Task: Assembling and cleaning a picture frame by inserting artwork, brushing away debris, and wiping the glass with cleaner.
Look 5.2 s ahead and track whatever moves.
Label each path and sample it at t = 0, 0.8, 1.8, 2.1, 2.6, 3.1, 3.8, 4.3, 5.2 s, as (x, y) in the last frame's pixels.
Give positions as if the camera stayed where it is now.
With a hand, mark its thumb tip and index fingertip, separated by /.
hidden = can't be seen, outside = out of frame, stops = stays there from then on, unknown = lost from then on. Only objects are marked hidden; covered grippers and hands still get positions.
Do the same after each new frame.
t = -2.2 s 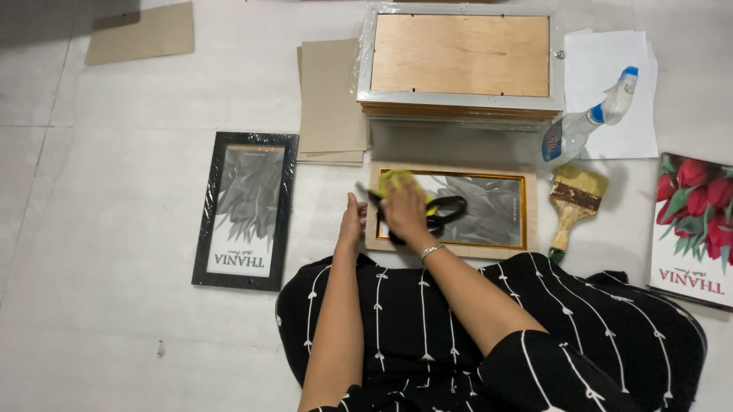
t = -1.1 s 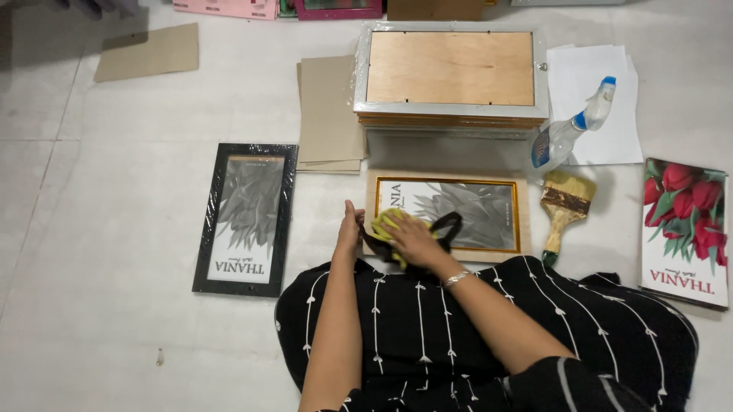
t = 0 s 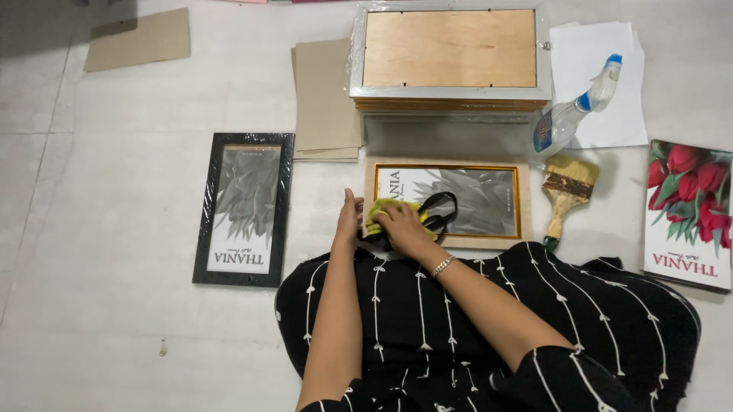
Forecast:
yellow cloth with black trim: (397, 219) (445, 191) (496, 181) (403, 177) (476, 190) (434, 198) (494, 211) (379, 209) (390, 199)
left hand: (348, 187)/(364, 199) (348, 188)/(363, 200) (351, 188)/(365, 200) (348, 188)/(366, 200) (344, 189)/(365, 200) (342, 187)/(363, 199) (350, 189)/(365, 199) (395, 208)/(382, 200) (414, 227)/(400, 192)
right hand: (391, 228)/(377, 217) (426, 190)/(433, 170) (482, 169)/(498, 156) (386, 180)/(391, 158) (460, 195)/(467, 175) (414, 202)/(422, 179) (483, 226)/(476, 206) (391, 221)/(382, 193) (484, 208)/(507, 187)

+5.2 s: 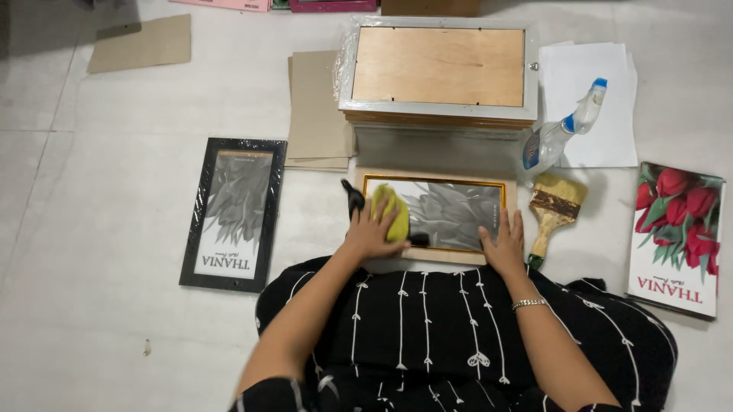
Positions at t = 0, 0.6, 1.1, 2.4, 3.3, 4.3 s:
yellow cloth with black trim: (385, 215) (397, 193) (434, 222) (477, 228) (475, 246) (426, 197)
left hand: (407, 245)/(396, 208) (416, 192)/(406, 170) (443, 235)/(452, 210) (491, 249)/(494, 222) (484, 260)/(492, 240) (433, 211)/(446, 191)
right hand: (479, 228)/(503, 208) (476, 229)/(502, 206) (478, 228)/(503, 207) (520, 213)/(509, 207) (520, 216)/(512, 204) (504, 217)/(508, 206)

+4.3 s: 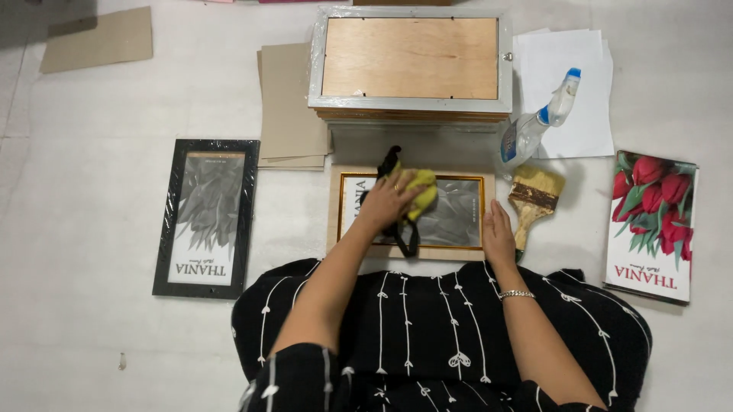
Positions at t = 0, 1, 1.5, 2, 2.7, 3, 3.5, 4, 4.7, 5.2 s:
yellow cloth with black trim: (409, 195) (382, 188) (360, 200) (358, 234) (403, 192) (475, 192) (352, 191) (462, 210) (359, 214) (471, 222)
left hand: (416, 209)/(428, 187) (397, 196)/(395, 172) (372, 207)/(372, 183) (367, 248)/(370, 220) (416, 190)/(408, 177) (495, 209)/(490, 185) (369, 199)/(359, 175) (478, 228)/(474, 206) (369, 229)/(375, 205) (487, 246)/(491, 225)
right hand: (487, 213)/(491, 201) (479, 217)/(494, 200) (475, 221)/(494, 202) (475, 220)/(495, 202) (483, 216)/(496, 202) (494, 209)/(503, 198) stops

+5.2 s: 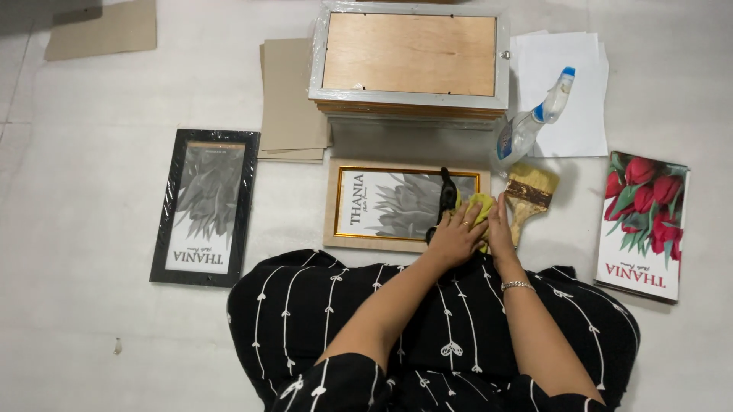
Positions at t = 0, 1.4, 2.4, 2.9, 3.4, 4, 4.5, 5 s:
yellow cloth with black trim: (468, 217) (390, 215) (444, 186) (463, 220) (464, 203) (456, 188) (441, 236) (421, 181)
left hand: (484, 242)/(488, 221) (400, 231)/(409, 211) (460, 196)/(460, 171) (472, 236)/(480, 215) (478, 219)/(480, 199) (462, 197)/(472, 176) (442, 256)/(454, 237) (433, 188)/(434, 164)
right hand: (494, 201)/(502, 190) (479, 210)/(495, 195) (483, 209)/(496, 194) (499, 206)/(505, 194) (503, 207)/(507, 193) (495, 208)/(505, 193) (491, 209)/(502, 193) (486, 212)/(499, 194)

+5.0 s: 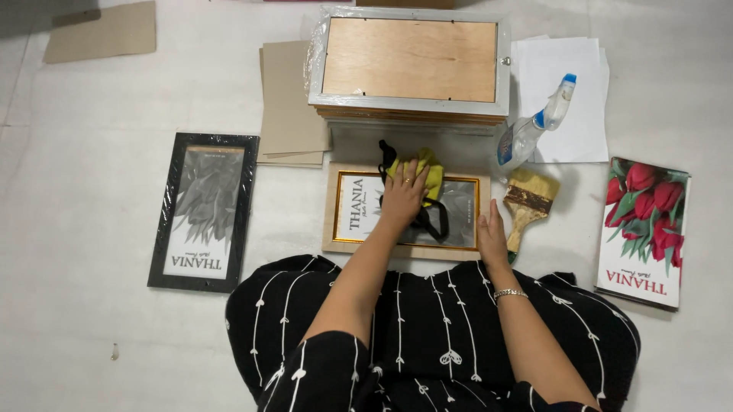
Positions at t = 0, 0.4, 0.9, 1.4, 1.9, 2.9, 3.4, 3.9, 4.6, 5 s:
yellow cloth with black trim: (416, 184) (404, 229) (390, 197) (364, 196) (355, 229) (434, 192) (428, 196) (359, 192) (452, 213) (356, 208)
left hand: (428, 192)/(429, 168) (407, 246)/(419, 227) (398, 214)/(405, 191) (374, 204)/(376, 181) (362, 246)/(367, 222) (450, 205)/(442, 181) (437, 212)/(440, 186) (378, 199)/(367, 180) (458, 233)/(468, 210) (367, 225)/(373, 200)

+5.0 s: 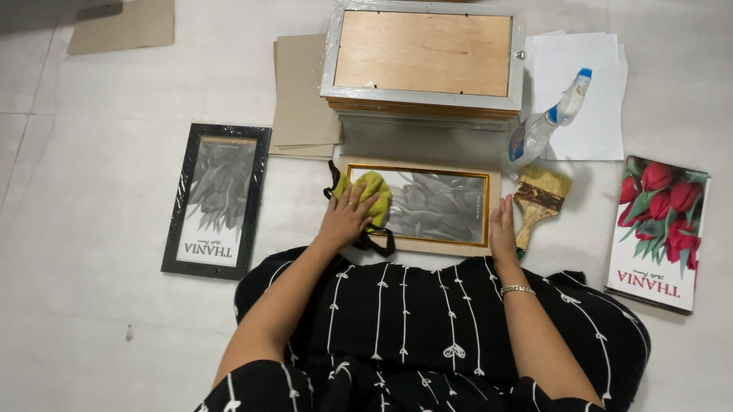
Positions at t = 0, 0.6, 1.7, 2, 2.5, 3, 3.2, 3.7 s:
yellow cloth with black trim: (363, 201) (455, 211) (416, 216) (470, 211) (361, 186) (474, 191) (468, 191) (358, 180)
left hand: (373, 219)/(380, 194) (462, 232)/(473, 209) (422, 237)/(437, 219) (482, 234)/(492, 214) (378, 199)/(379, 177) (489, 208)/(492, 182) (477, 205)/(483, 181) (372, 189)/(370, 166)

